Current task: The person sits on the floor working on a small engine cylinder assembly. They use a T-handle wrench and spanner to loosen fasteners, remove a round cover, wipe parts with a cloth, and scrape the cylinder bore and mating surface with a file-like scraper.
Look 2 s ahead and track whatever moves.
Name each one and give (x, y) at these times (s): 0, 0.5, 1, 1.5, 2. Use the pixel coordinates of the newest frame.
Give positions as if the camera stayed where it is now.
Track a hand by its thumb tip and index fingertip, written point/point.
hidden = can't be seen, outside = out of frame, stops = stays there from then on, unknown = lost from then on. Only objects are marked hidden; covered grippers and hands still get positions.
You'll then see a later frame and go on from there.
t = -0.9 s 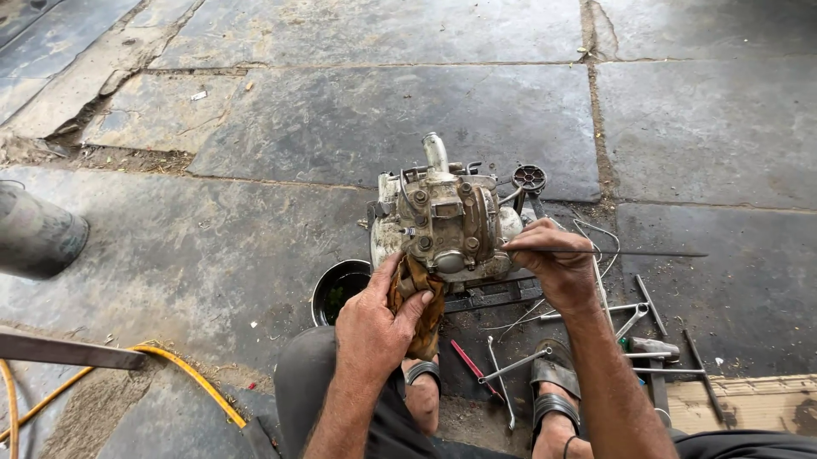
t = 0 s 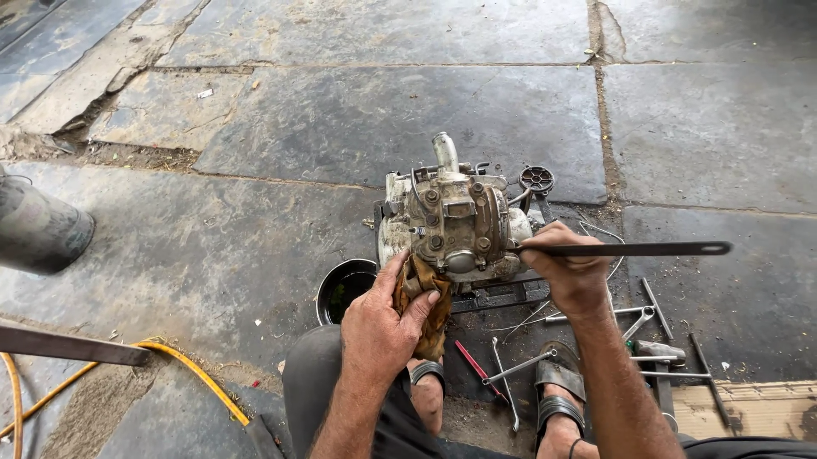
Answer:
long flat metal scraper blade: (619, 250) (619, 257) (614, 257) (615, 228) (606, 220)
right hand: (533, 252)/(537, 238) (528, 260)/(531, 246) (523, 261)/(525, 247) (521, 265)/(522, 257) (522, 197)/(518, 202)

